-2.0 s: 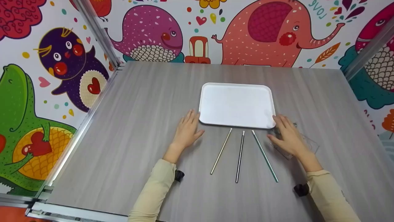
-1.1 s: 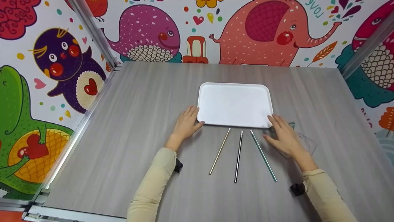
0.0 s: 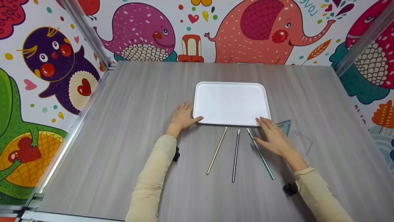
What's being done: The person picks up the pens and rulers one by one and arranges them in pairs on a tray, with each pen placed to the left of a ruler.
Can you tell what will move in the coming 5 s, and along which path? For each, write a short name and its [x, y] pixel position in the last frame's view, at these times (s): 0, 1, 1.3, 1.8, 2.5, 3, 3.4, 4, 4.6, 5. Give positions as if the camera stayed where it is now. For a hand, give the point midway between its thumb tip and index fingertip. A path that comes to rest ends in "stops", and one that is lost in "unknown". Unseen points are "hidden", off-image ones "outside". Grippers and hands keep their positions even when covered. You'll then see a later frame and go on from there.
right hand: [255, 131] [249, 133] [244, 136] [238, 144] [227, 154] [221, 158] [219, 158] [213, 162] [219, 164] [220, 163]

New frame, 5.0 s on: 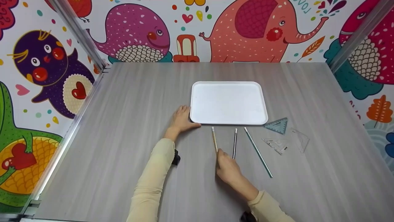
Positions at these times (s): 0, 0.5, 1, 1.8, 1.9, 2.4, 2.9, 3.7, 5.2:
gold pencil: [216, 149] [216, 150] [217, 147] [215, 133] [214, 131] [209, 121] [207, 111] [201, 106] [200, 104]
right hand: [219, 163] [218, 158] [220, 156] [217, 143] [216, 141] [210, 131] [208, 121] [203, 116] [200, 112]

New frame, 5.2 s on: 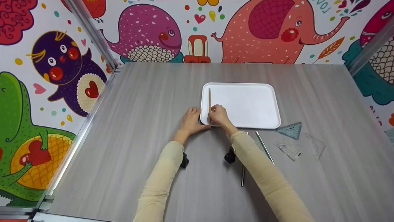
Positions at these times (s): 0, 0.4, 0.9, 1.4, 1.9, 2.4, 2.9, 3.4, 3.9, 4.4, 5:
right hand: [210, 114] [210, 115] [211, 115] [213, 112] [213, 112] [213, 115] [227, 123] [248, 126] [273, 126] [288, 130] [293, 135]

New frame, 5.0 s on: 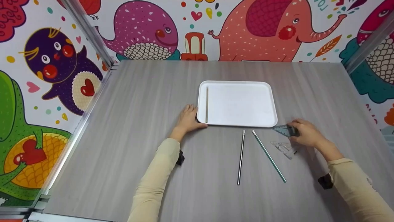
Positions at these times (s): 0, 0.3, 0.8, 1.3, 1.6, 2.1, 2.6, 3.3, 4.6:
blue triangle ruler: [287, 130] [287, 130] [290, 135] [292, 136] [289, 132] [274, 120] [267, 118] [245, 114] [228, 107]
right hand: [289, 134] [290, 134] [293, 136] [296, 136] [292, 132] [282, 124] [271, 118] [250, 115] [234, 109]

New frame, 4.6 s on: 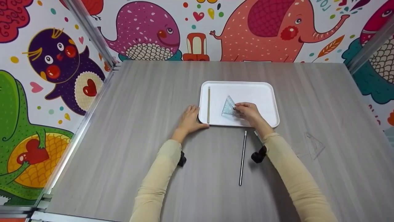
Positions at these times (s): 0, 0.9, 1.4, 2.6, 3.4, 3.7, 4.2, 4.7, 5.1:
blue triangle ruler: [230, 107] [222, 105] stops
right hand: [235, 109] [228, 109] [226, 109] [225, 108] [226, 108] [226, 108] [222, 112] [225, 117] [228, 126]

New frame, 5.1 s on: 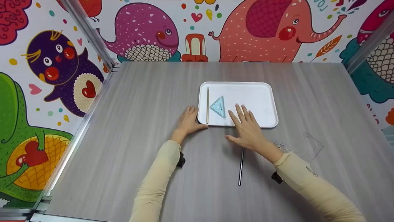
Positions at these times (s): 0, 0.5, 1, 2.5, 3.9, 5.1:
dark gray pencil: [242, 158] [242, 158] [242, 158] [246, 160] [246, 161] [240, 147]
right hand: [227, 126] [229, 135] [235, 142] [245, 166] [249, 170] [242, 156]

